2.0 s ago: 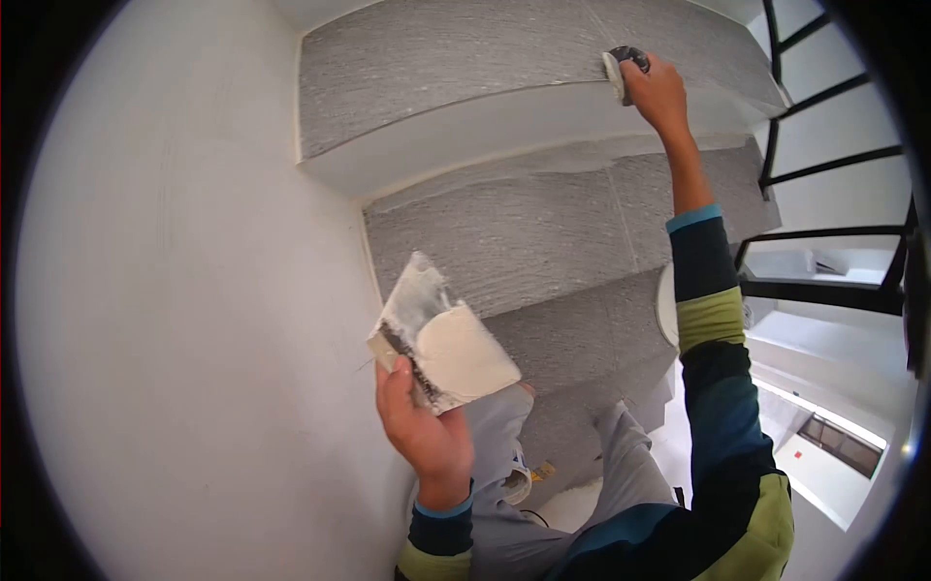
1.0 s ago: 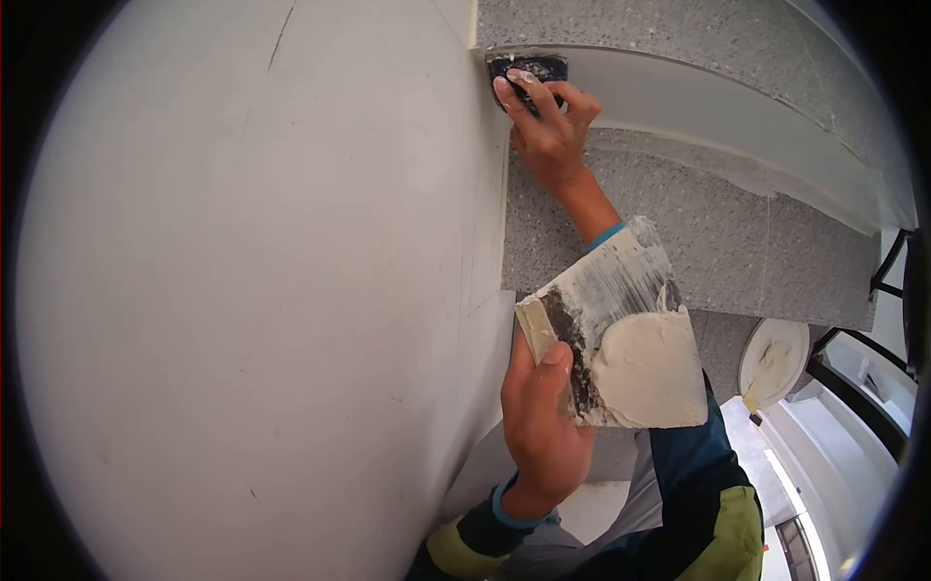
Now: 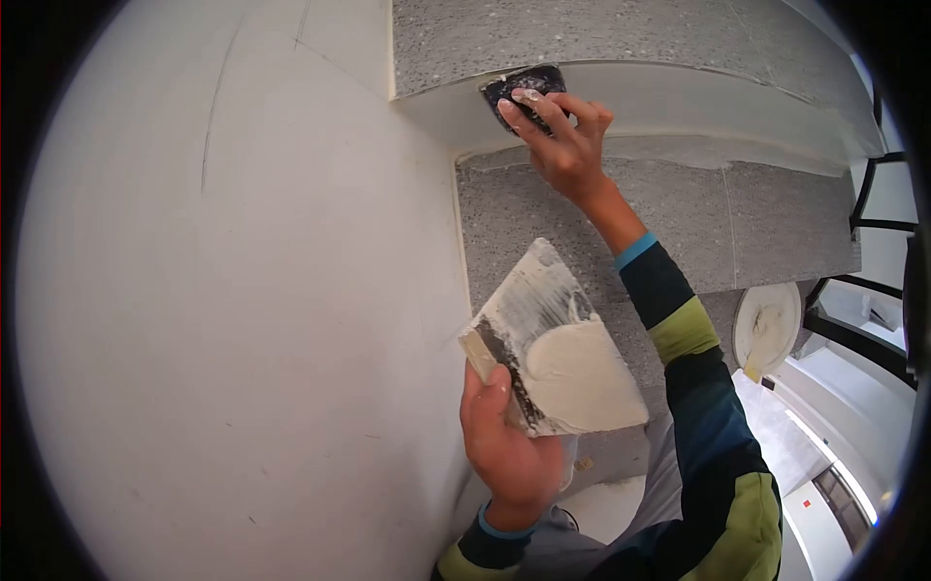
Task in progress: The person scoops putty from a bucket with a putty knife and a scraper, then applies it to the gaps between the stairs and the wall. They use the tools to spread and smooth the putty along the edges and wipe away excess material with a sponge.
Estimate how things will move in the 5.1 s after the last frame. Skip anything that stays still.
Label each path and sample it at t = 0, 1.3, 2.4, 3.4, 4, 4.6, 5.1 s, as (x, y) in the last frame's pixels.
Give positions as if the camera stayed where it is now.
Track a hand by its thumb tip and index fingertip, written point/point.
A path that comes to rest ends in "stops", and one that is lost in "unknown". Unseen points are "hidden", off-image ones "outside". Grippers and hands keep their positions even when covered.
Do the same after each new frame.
wide metal putty knife: (553, 346) (550, 351) (532, 361) (531, 358) (544, 355) (543, 355) (591, 340)
small dark scraper: (524, 94) (603, 91) (695, 101) (682, 82) (662, 89) (462, 126) (762, 165)
left hand: (496, 376)/(507, 312) (491, 372)/(523, 321) (486, 370)/(506, 366) (487, 366)/(509, 341) (486, 370)/(517, 342) (479, 370)/(510, 325) (553, 349)/(562, 302)
right hand: (531, 118)/(506, 103) (607, 116)/(589, 96) (698, 125)/(687, 102) (693, 98)/(698, 98) (645, 96)/(663, 90) (471, 116)/(461, 112) (780, 179)/(768, 150)

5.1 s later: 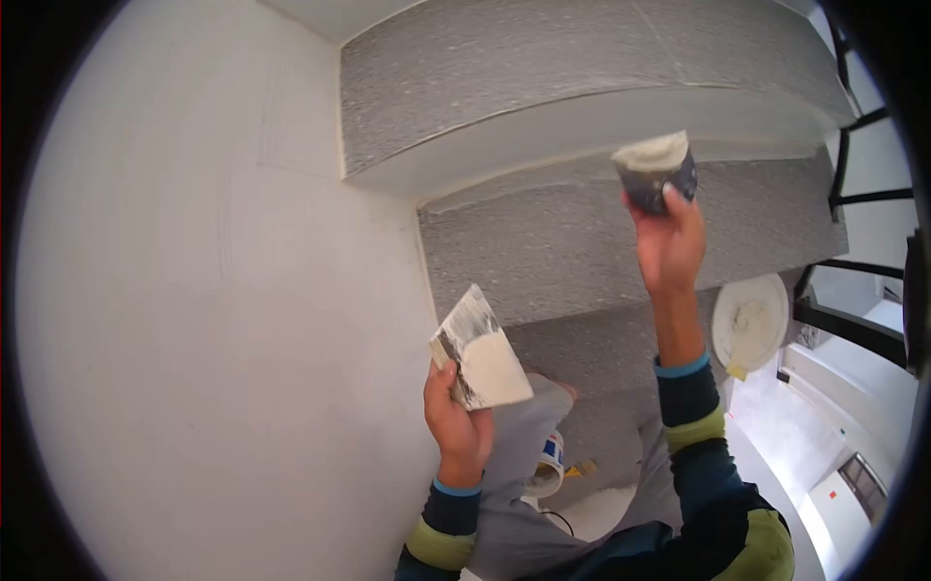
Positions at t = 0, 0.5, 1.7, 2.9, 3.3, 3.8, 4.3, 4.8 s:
wide metal putty knife: (479, 353) (677, 366) (727, 378) (754, 367) (789, 352) (869, 341) (854, 280) (806, 260)
small dark scraper: (656, 171) (736, 371) (772, 342) stops
yellow plastic scraper: (740, 362) (740, 362) (740, 362) (740, 362) (753, 362) (846, 387) (833, 309) (840, 288)
left hand: (442, 360)/(456, 325) (659, 374)/(667, 352) (720, 378)/(715, 353) (749, 372)/(743, 351) (789, 366)/(777, 346) (864, 361)/(860, 344) (849, 296)/(845, 285) (807, 241)/(807, 241)
right hand: (672, 183)/(666, 153) (742, 381)/(744, 371) (774, 346)/(776, 339) (736, 377)/(740, 375) (754, 367)/(749, 361) (844, 392)/(839, 376) (832, 316)/(824, 302) (834, 298)/(832, 289)

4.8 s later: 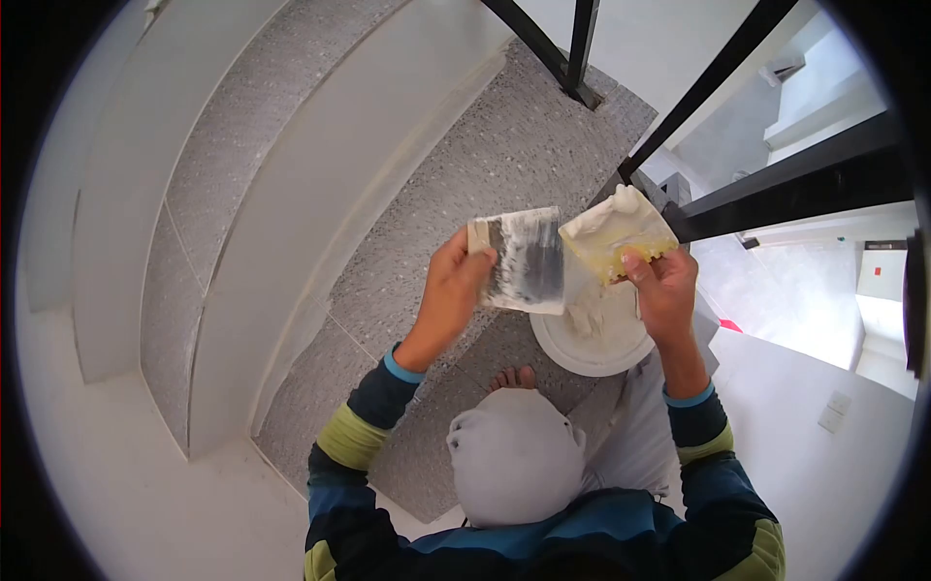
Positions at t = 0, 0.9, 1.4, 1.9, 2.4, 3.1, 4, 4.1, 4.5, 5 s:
wide metal putty knife: (519, 261) (499, 234) (500, 243) (494, 234) (479, 213) (449, 184) (444, 183) (443, 184) (449, 180) (446, 195)
yellow plastic scraper: (618, 235) (626, 338) (619, 326) (584, 261) (555, 236) (605, 104) (609, 109) (599, 103) (595, 114) (528, 192)
left hand: (490, 242)/(506, 230) (464, 221)/(477, 205) (468, 230)/(483, 220) (461, 222)/(480, 214) (449, 198)/(467, 193) (413, 176)/(432, 155) (411, 176)/(427, 158) (411, 176)/(427, 158) (415, 174)/(433, 159) (414, 187)/(432, 173)
right hand: (628, 251)/(621, 234) (619, 364)/(617, 355) (628, 334)/(619, 319) (612, 282)/(580, 253) (580, 250)/(548, 233) (623, 118)/(616, 103) (641, 107)/(632, 101) (629, 98)/(618, 91) (634, 128)/(613, 118) (567, 201)/(511, 180)

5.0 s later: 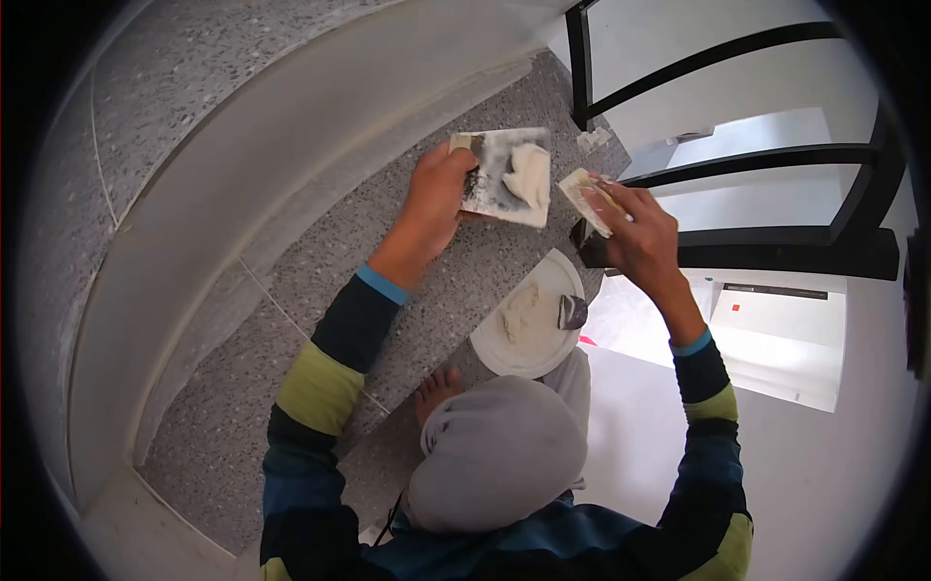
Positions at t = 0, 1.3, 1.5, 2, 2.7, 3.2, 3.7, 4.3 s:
wide metal putty knife: (503, 176) (449, 148) (451, 148) (450, 148) (517, 197) (515, 201) (466, 160) (465, 160)
yellow plastic scraper: (589, 200) (562, 120) (572, 128) (561, 122) (568, 229) (571, 229) (608, 136) (605, 133)
left hand: (472, 154)/(488, 148) (415, 131)/(428, 123) (420, 132)/(435, 123) (417, 131)/(430, 124) (489, 184)/(503, 183) (499, 178)/(508, 177) (437, 140)/(453, 128) (434, 141)/(453, 132)
right hand: (612, 217)/(589, 187) (571, 138)/(574, 130) (590, 143)/(592, 137) (593, 133)/(571, 114) (587, 243)/(571, 225) (598, 242)/(582, 225) (630, 143)/(629, 139) (624, 136)/(625, 137)

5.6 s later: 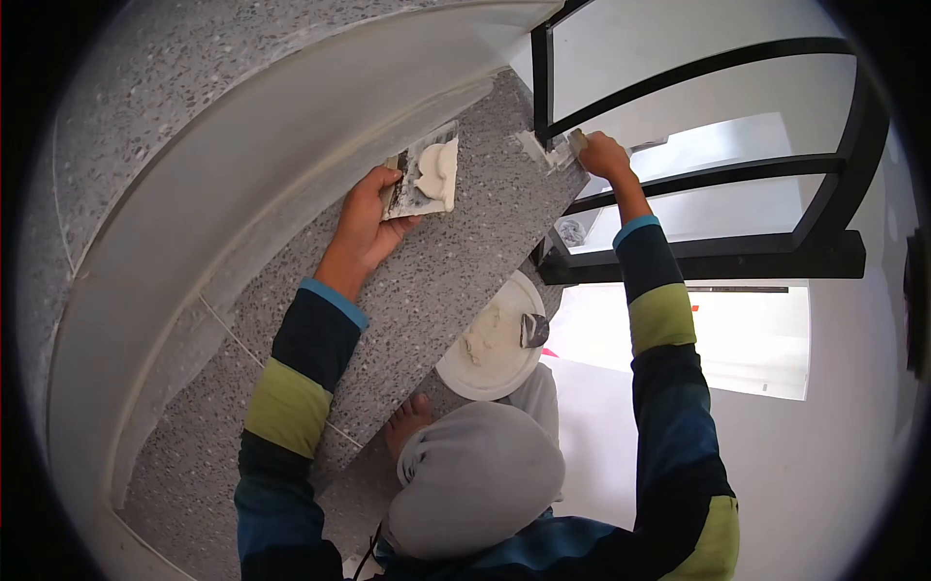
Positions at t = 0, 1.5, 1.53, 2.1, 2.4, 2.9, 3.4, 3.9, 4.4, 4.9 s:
wide metal putty knife: (423, 174) (547, 209) (551, 216) (541, 279) (688, 332) (777, 311) (778, 283) (748, 292) (712, 275) (705, 238)
yellow plastic scraper: (577, 142) (560, 273) (560, 272) (599, 337) (598, 358) (650, 410) (689, 388) (687, 361) (678, 359) (656, 383)
left hand: (391, 164)/(409, 168) (527, 224)/(516, 205) (530, 232)/(520, 211) (536, 275)/(541, 277) (705, 316)/(700, 296) (802, 306)/(791, 279) (801, 282)/(793, 255) (764, 284)/(750, 266) (735, 266)/(721, 235) (739, 239)/(727, 207)
right hand: (583, 147)/(588, 142) (570, 290)/(556, 272) (568, 289)/(555, 272) (590, 354)/(610, 336) (593, 375)/(604, 358) (653, 418)/(652, 412) (690, 399)/(693, 391) (691, 367)/(692, 358) (682, 363)/(678, 360) (656, 387)/(654, 383)

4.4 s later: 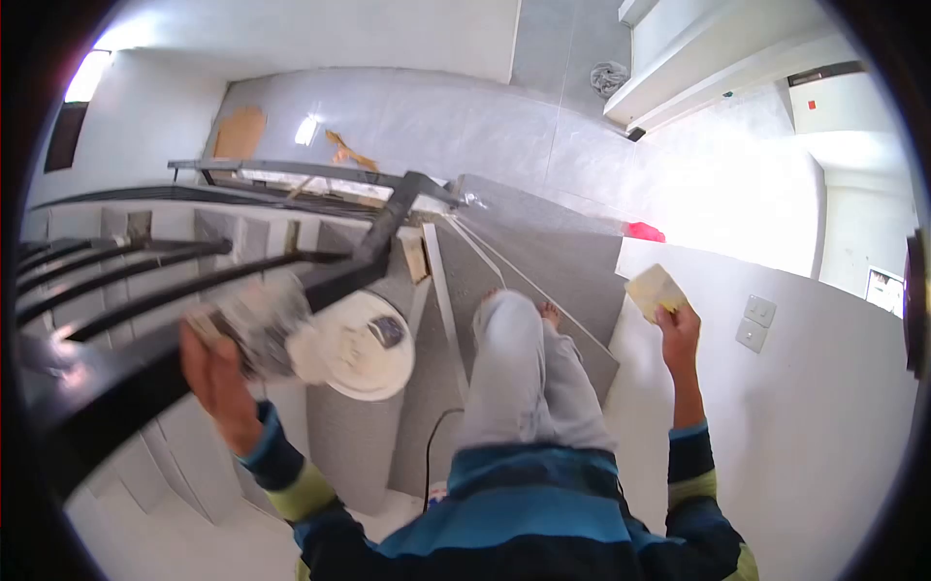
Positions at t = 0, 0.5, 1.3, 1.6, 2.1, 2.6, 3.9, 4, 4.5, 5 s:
wide metal putty knife: (262, 328) (222, 292) (453, 219) (497, 220) (464, 186) (418, 196) (374, 223) (372, 223) (343, 215) (308, 216)
yellow plastic scraper: (655, 292) (685, 305) (573, 163) (572, 145) (501, 148) (433, 168) (218, 233) (220, 234) (268, 191) (315, 137)
left hand: (218, 336)/(200, 299) (179, 316)/(163, 288) (437, 234)/(420, 218) (486, 231)/(477, 220) (449, 195)/(444, 186) (404, 207)/(397, 199) (367, 242)/(359, 237) (365, 241)/(355, 236) (340, 232)/(328, 225) (313, 228)/(307, 231)
right hand: (659, 302)/(660, 291) (685, 313)/(685, 304) (586, 166)/(572, 153) (580, 154)/(569, 146) (512, 142)/(500, 150) (447, 157)/(436, 166) (215, 211)/(212, 229) (217, 210)/(217, 227) (268, 173)/(262, 194) (326, 134)/(317, 141)

